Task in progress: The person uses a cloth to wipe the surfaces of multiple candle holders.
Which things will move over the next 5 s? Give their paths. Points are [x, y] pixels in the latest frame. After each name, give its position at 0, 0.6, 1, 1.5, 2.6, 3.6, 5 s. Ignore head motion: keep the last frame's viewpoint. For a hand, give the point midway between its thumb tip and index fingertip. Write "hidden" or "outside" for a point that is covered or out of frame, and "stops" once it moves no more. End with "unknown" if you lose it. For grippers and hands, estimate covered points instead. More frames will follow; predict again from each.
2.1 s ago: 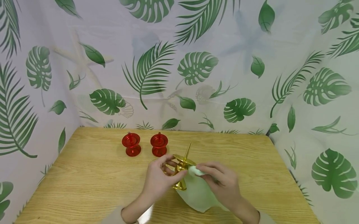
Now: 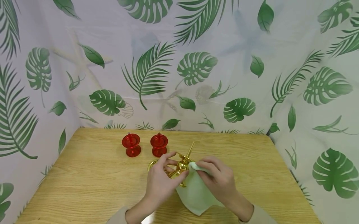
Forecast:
gold candle holder: [182, 167] [182, 166] [181, 166] [181, 164] [188, 177] stops
light green cloth: [196, 193] [197, 193] [198, 196] [197, 193] [215, 173] [206, 177] [212, 186]
left hand: [188, 157] [188, 158] [187, 158] [188, 156] [194, 171] stops
right hand: [201, 161] [198, 160] [194, 157] [203, 162] [218, 148] [199, 170] [195, 166]

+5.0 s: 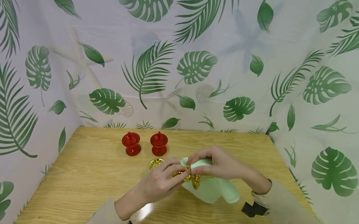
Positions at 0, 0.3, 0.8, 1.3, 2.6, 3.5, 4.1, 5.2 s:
gold candle holder: [187, 176] [186, 175] [180, 174] [182, 175] [178, 163] [181, 155] [185, 160] [184, 160]
light green cloth: [212, 184] [211, 183] [196, 161] [193, 164] [207, 176] [195, 181] [199, 183] [201, 185]
left hand: [192, 171] [192, 170] [191, 169] [191, 170] [184, 161] [188, 151] stops
right hand: [195, 165] [195, 168] [194, 177] [194, 173] [208, 147] [207, 151] [208, 148] [209, 154]

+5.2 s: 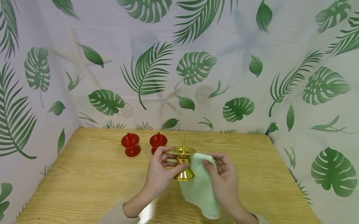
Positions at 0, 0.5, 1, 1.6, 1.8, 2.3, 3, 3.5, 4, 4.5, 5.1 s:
gold candle holder: [183, 161] [183, 160] [188, 165] [189, 169] [189, 168] [186, 163] [190, 169] [189, 170] [187, 167] [188, 167] [187, 172]
light green cloth: [201, 186] [204, 189] [201, 193] [202, 196] [202, 195] [204, 189] [204, 198] [201, 198] [204, 194] [204, 195] [202, 199]
left hand: [187, 153] [187, 152] [190, 155] [194, 158] [193, 157] [190, 154] [192, 159] [195, 160] [193, 158] [192, 158] [193, 161]
right hand: [208, 155] [213, 158] [203, 158] [207, 160] [207, 160] [213, 166] [203, 163] [206, 163] [209, 167] [207, 167] [203, 164]

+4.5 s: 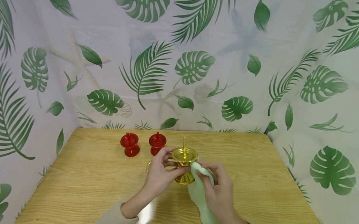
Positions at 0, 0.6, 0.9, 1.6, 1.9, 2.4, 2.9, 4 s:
gold candle holder: [185, 164] [184, 169] [184, 169] [185, 165] [184, 165] [153, 154] [124, 150] [107, 145]
light green cloth: [200, 191] [198, 195] [198, 195] [199, 191] [200, 191] [203, 178] [199, 164] [212, 165]
left hand: [189, 155] [190, 158] [189, 158] [192, 155] [189, 155] [161, 148] [132, 144] [115, 141]
right hand: [204, 164] [200, 161] [201, 161] [206, 161] [206, 161] [216, 150] [217, 137] [229, 142]

